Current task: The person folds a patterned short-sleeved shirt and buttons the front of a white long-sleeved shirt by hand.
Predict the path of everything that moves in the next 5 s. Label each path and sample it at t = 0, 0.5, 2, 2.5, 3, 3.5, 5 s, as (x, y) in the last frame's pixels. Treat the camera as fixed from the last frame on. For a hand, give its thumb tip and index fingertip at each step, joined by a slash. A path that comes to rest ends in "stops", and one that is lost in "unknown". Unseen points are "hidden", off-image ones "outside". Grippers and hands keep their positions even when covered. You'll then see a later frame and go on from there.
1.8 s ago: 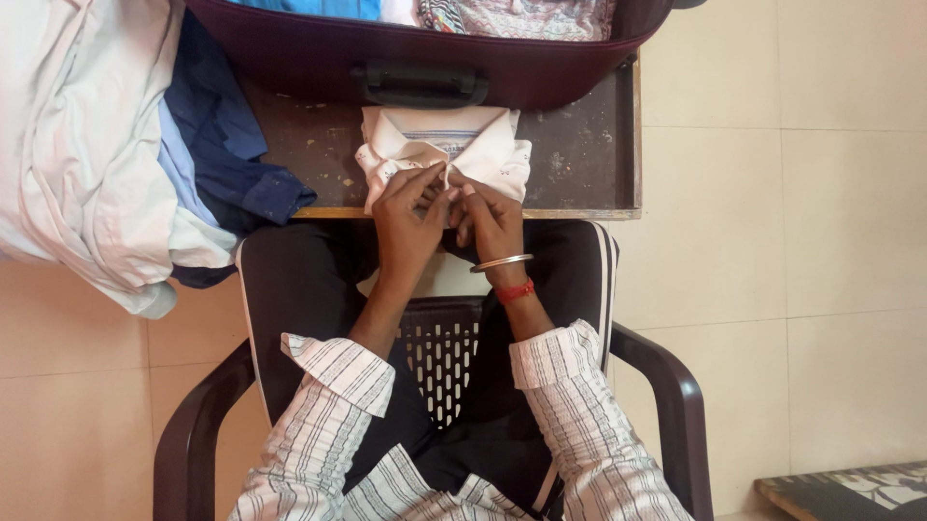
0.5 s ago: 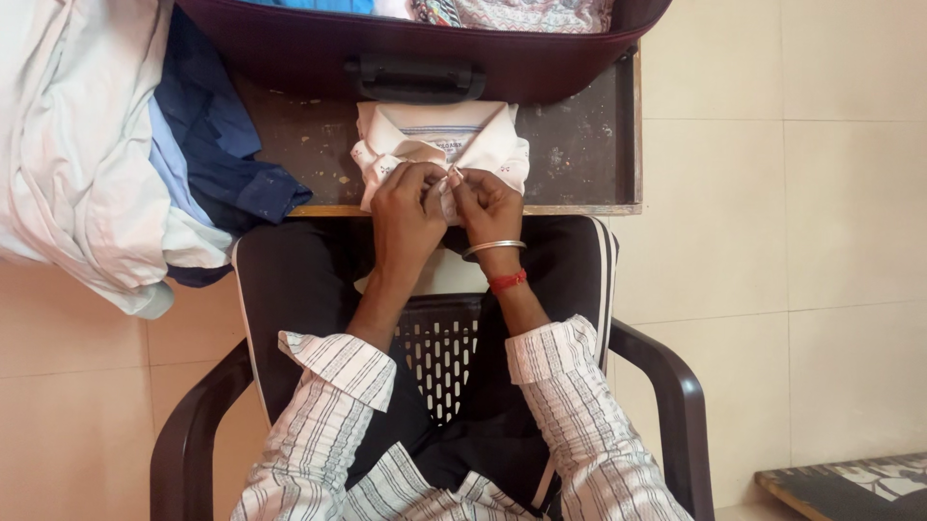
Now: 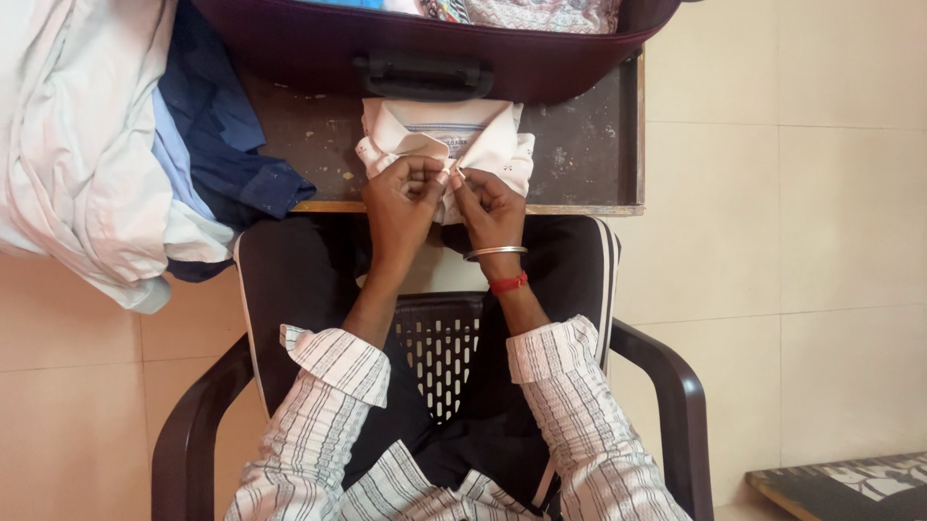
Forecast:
left hand: (444, 176)/(442, 165) (442, 176)/(439, 166) (440, 169)/(437, 159) (445, 175)/(433, 161) (445, 173)/(434, 156) (448, 174)/(434, 152) (401, 168)/(375, 130)
right hand: (456, 181)/(456, 172) (455, 184)/(452, 172) (459, 177)/(454, 166) (455, 179)/(455, 181) (455, 179)/(454, 179) (456, 182)/(454, 179) (492, 174)/(524, 136)

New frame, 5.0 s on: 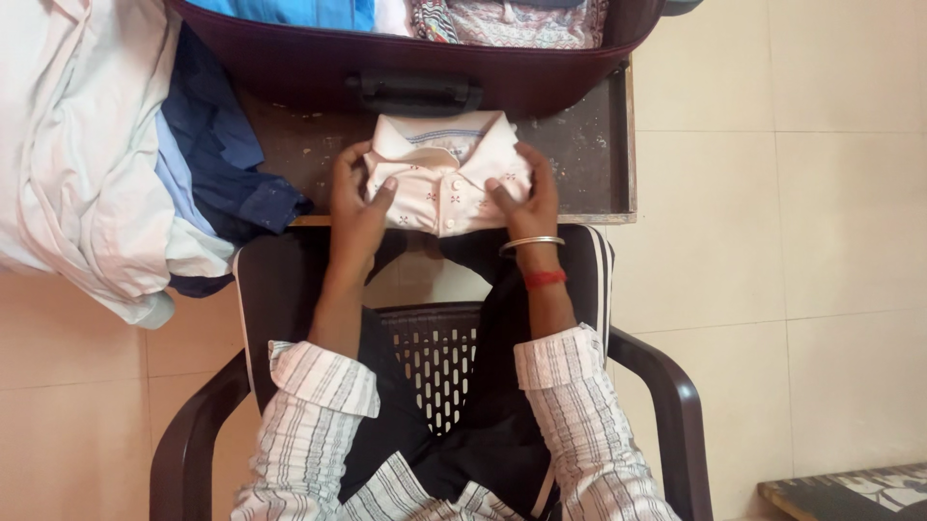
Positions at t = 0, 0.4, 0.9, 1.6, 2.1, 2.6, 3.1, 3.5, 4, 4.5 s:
folded patterned polo shirt: (445, 174) (443, 180) (473, 143) outside outside outside (495, 1) stops
white long-sleeved shirt: (81, 153) (81, 153) (81, 153) (81, 153) (81, 153) (81, 153) (81, 153) outside outside outside
left hand: (397, 182)/(371, 145) (400, 176)/(373, 152) (401, 154)/(361, 106) outside outside outside (153, 191)/(25, 159) (146, 227)/(86, 209) (349, 296)/(351, 283) (456, 410)/(472, 385)
right hand: (487, 184)/(517, 147) (488, 188)/(509, 152) (549, 172)/(573, 122) outside (540, 12)/outside outside (520, 434)/(511, 403) (501, 420)/(503, 413) (498, 401)/(500, 390) (492, 385)/(494, 361)

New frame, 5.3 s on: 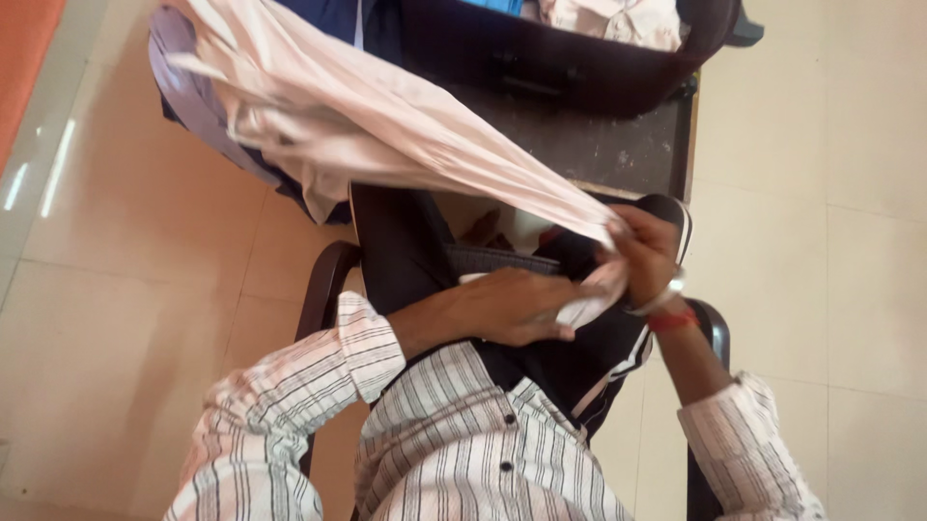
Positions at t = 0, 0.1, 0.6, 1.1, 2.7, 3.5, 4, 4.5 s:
white long-sleeved shirt: (355, 119) (406, 128) (521, 155) (602, 255) (558, 91) (551, 69) (545, 118) (523, 114)
left hand: (566, 336)/(598, 291) (564, 288)/(585, 238) (514, 230)/(509, 148) (507, 229)/(534, 212) unknown
right hand: (612, 222)/(598, 212) (669, 232)/(648, 222) outside/(918, 293) outside (802, 32)/(814, 6) (603, 170)/(623, 157) (646, 201)/(639, 219) (569, 238)/(581, 254)

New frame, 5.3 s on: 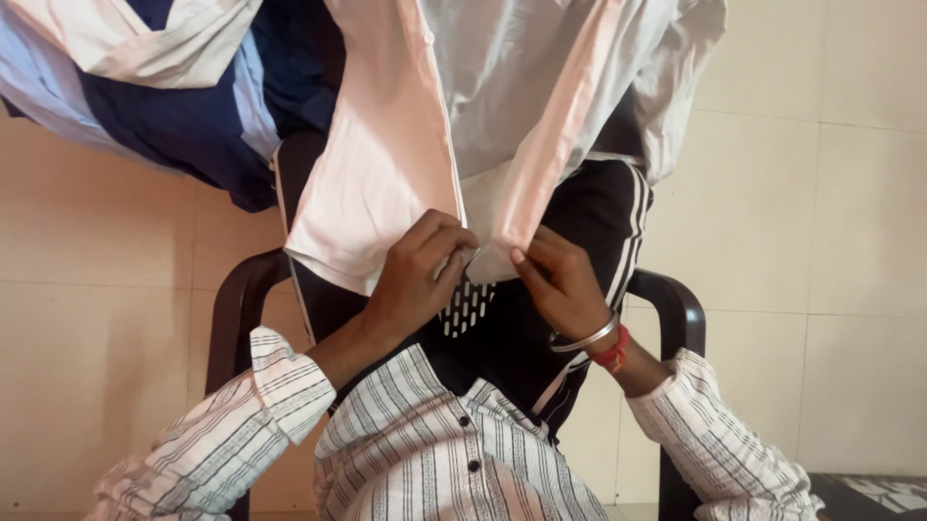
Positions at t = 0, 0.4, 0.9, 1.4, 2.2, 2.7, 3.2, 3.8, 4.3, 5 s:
white long-sleeved shirt: (492, 80) (494, 92) (503, 107) (496, 115) (488, 119) (496, 122) stops
left hand: (461, 254)/(468, 246) (469, 251)/(471, 235) (473, 257)/(476, 243) (476, 261)/(476, 248) (457, 265)/(472, 246) (461, 255)/(460, 233) (475, 269)/(484, 250) (475, 263)/(477, 248) stops
right hand: (515, 253)/(514, 255) (506, 255)/(506, 247) (504, 257)/(509, 256) (499, 260)/(507, 261) (486, 259)/(504, 269) (491, 260)/(508, 270) (487, 265)/(496, 268) (488, 264)/(486, 266) stops

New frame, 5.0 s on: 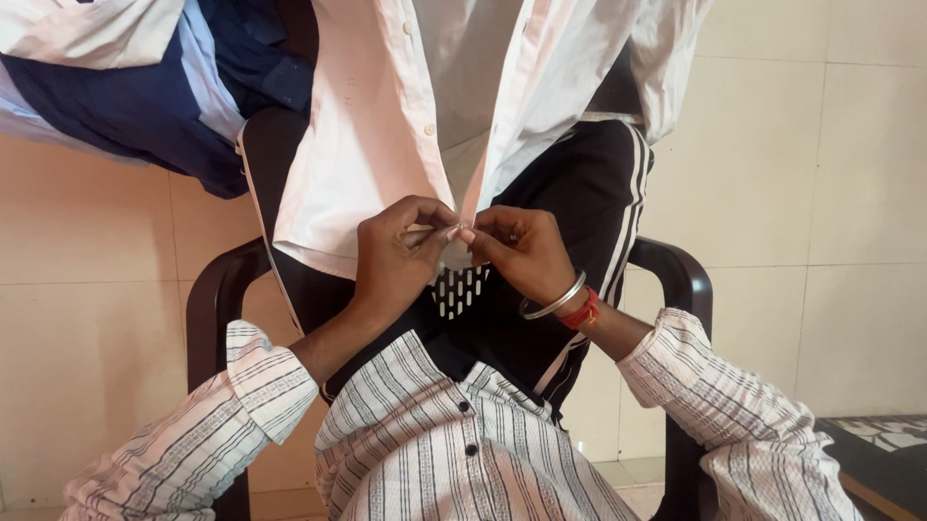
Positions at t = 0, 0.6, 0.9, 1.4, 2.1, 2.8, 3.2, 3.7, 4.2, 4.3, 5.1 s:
white long-sleeved shirt: (469, 75) (466, 74) (467, 73) (470, 75) (470, 73) (476, 54) (481, 51) (479, 50) (475, 55) stops
left hand: (452, 229)/(450, 218) (457, 231)/(451, 214) (451, 239)/(456, 219) (452, 230)/(447, 228) (452, 233)/(435, 215) (459, 199)/(439, 176) (460, 195)/(459, 174) (463, 200)/(463, 186) (464, 207)/(465, 193) (472, 218)/(474, 206) (473, 219)/(476, 209)
right hand: (465, 233)/(464, 232) (465, 240)/(459, 232) (475, 225)/(457, 233) (462, 236)/(461, 234) (465, 237)/(468, 233) (479, 219)/(481, 226) (489, 209)/(501, 187) (493, 209)/(504, 179) (485, 218)/(483, 208) stops

